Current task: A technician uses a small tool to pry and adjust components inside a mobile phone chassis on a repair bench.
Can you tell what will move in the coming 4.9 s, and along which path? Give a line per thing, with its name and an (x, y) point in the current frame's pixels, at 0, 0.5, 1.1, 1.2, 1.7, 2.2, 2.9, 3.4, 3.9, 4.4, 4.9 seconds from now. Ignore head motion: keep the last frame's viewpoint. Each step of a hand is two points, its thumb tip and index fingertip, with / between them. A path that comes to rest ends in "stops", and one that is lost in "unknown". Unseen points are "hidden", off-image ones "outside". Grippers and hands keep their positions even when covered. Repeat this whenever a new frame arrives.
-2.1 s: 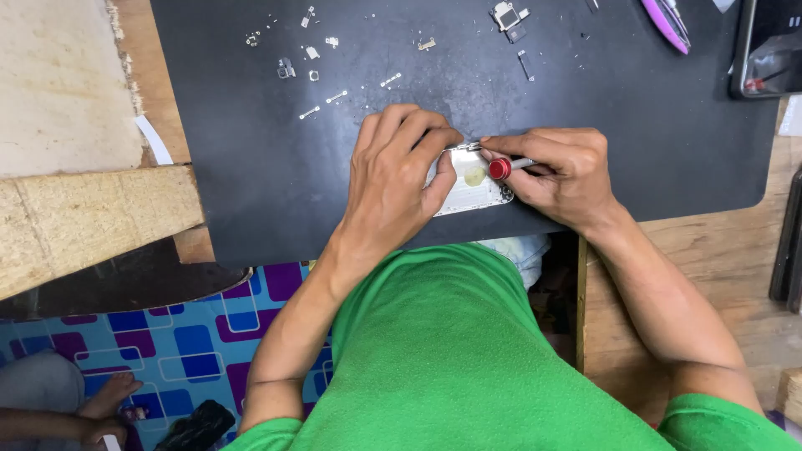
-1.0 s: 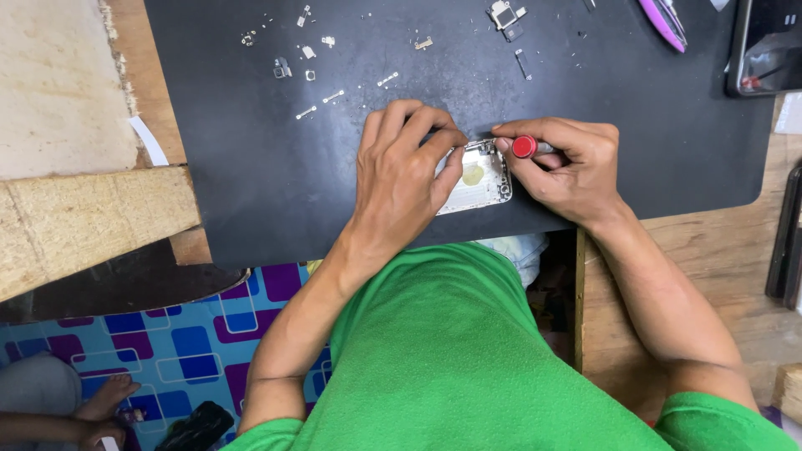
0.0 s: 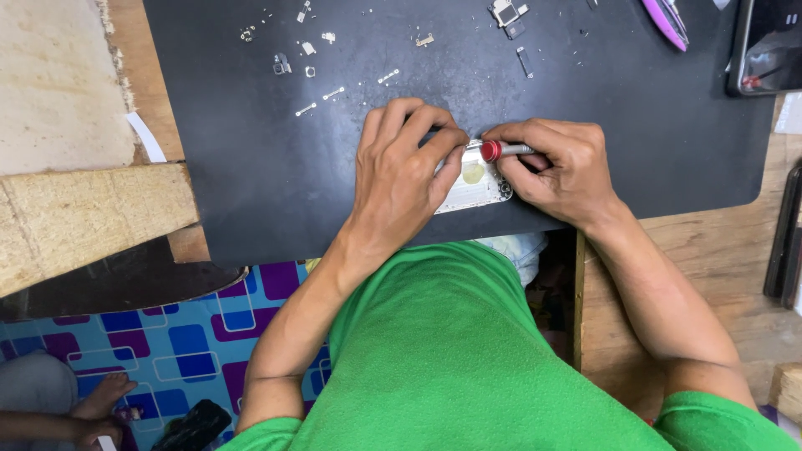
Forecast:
silver precision screwdriver with red cap: (510, 149) (513, 150) (512, 151) (518, 147) (512, 151) (532, 138) (547, 125) (558, 142) (547, 145) stops
right hand: (498, 141)/(486, 140) (498, 143)/(486, 142) (500, 146)/(488, 143) (501, 145)/(489, 139) (500, 146)/(489, 145) (512, 131)/(501, 136) (530, 134)/(517, 123) (529, 143)/(563, 137) (518, 144)/(551, 138) (515, 145)/(546, 139) (514, 147)/(546, 144)

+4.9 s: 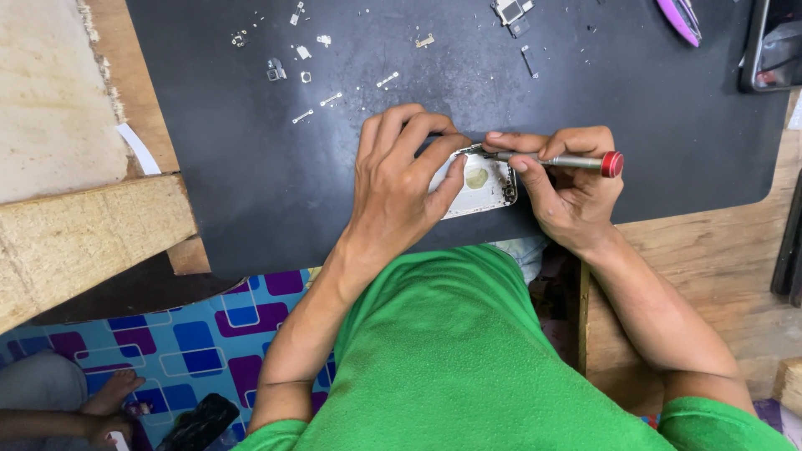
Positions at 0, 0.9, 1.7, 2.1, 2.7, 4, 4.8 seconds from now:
silver precision screwdriver with red cap: (551, 159) (550, 161) (570, 159) (565, 158) (563, 157) (585, 161) (572, 157)
right hand: (520, 157)/(554, 155) (518, 158)/(552, 156) (540, 148)/(571, 153) (535, 146)/(566, 151) (535, 146)/(565, 151) (558, 146)/(587, 154) (543, 146)/(573, 152)

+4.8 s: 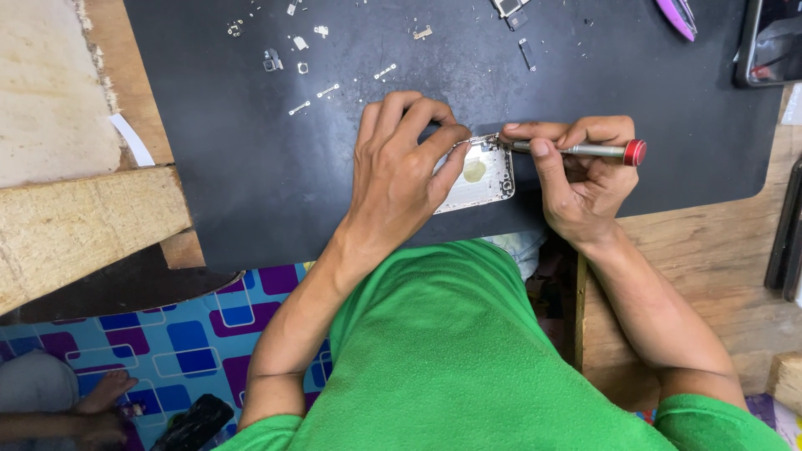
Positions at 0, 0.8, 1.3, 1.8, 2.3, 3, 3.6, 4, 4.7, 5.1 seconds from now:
silver precision screwdriver with red cap: (570, 148) (570, 147) (579, 150) (581, 153) (580, 152) (577, 151) (643, 104) (529, 37) (475, 40) (626, 1)
silver phone chassis: (455, 177) (457, 175) (457, 177) (459, 176) (457, 175) (456, 176) (432, 183) (432, 177) stops
left hand: (470, 140)/(464, 135) (483, 143)/(477, 136) (482, 132)/(473, 138) (480, 131)/(474, 137) (480, 131)/(474, 137) (483, 138)/(475, 127) (434, 119)/(451, 150) (470, 136)/(436, 150) (454, 127)/(465, 129) (462, 130)/(483, 126)
right hand: (541, 137)/(571, 142) (540, 137)/(571, 142) (551, 138)/(581, 143) (551, 138)/(580, 146) (552, 137)/(580, 145) (549, 137)/(579, 145) (619, 79)/(692, 70) (499, 32)/outside (466, 33)/outside outside

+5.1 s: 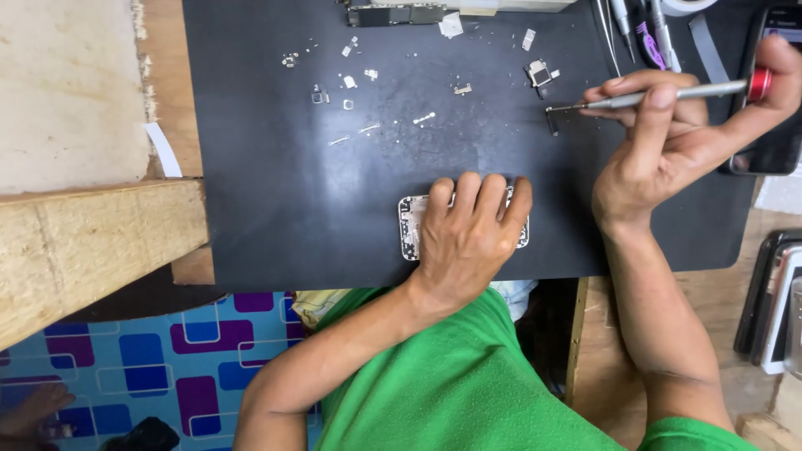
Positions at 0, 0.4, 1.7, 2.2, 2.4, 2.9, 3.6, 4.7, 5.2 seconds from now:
silver precision screwdriver with red cap: (658, 96) (606, 98) (529, 106) (656, 167) (657, 159) (653, 158) (657, 162) (615, 222) (573, 261)
silver phone chassis: (464, 223) (458, 223) (465, 230) (494, 224) (496, 224) (497, 222) (494, 225) (493, 225) (500, 224)
left hand: (501, 185)/(519, 182) (506, 184)/(516, 186) (497, 191)/(503, 177) (521, 192)/(500, 188) (523, 190)/(503, 186) (520, 188)/(503, 186) (515, 188)/(503, 188) (516, 192)/(509, 190) (521, 191)/(516, 191)
right hand: (674, 78)/(774, 57) (611, 82)/(693, 58) (519, 98)/(570, 88) (666, 151)/(736, 142) (666, 146)/(731, 136) (658, 145)/(725, 132) (671, 150)/(735, 141) (628, 223)/(662, 230) (575, 257)/(588, 265)

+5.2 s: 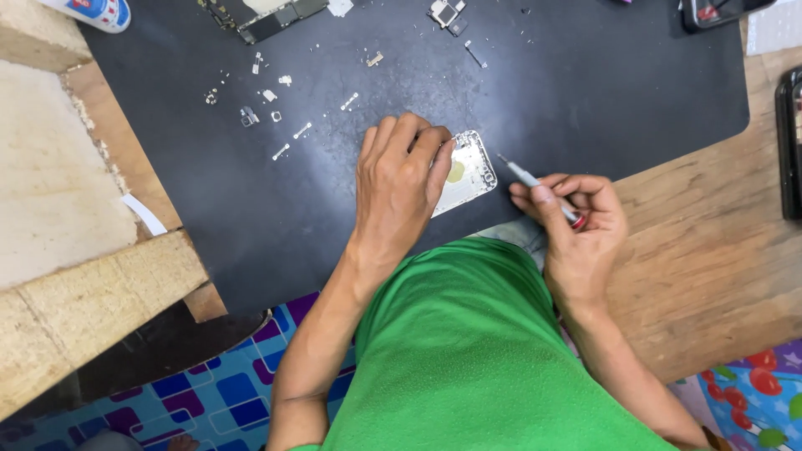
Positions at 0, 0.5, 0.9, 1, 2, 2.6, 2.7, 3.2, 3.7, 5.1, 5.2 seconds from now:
silver precision screwdriver with red cap: (541, 190) (514, 187) (518, 149) (525, 141) (527, 132) (526, 133) (527, 134) (524, 133) (520, 133) (523, 131) (538, 125)
silver phone chassis: (442, 180) (440, 183) (446, 180) (448, 180) (463, 169) stops
left hand: (450, 141)/(446, 143) (442, 138)/(439, 141) (431, 134)/(426, 140) (431, 135)/(427, 141) (444, 128)/(446, 120) (444, 130)/(436, 107) (444, 131)/(438, 105) (443, 132)/(440, 107) stops
right hand: (542, 186)/(558, 189) (524, 189)/(536, 190) (528, 150)/(543, 148) (530, 140)/(548, 136) (520, 129)/(517, 119) (517, 131)/(515, 121) (517, 131)/(516, 121) (516, 131)/(513, 123) (513, 132)/(511, 121) (518, 130)/(517, 121) (529, 124)/(527, 115)

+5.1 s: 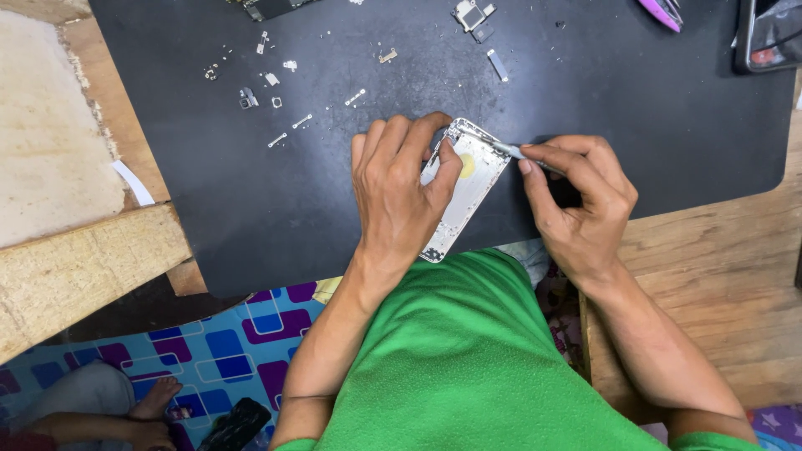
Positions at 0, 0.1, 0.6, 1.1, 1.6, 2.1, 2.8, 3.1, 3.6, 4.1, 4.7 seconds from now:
silver precision screwdriver with red cap: (530, 158) (546, 155) (555, 140) (556, 142) (555, 142) (558, 141) (557, 141) (545, 160) (530, 158) stops
right hand: (525, 155)/(525, 147) (537, 151)/(537, 142) (553, 135)/(549, 127) (554, 136)/(550, 128) (550, 137)/(551, 130) (555, 140)/(555, 130) (553, 139)/(553, 130) (534, 156)/(534, 149) (526, 156)/(522, 146) stops

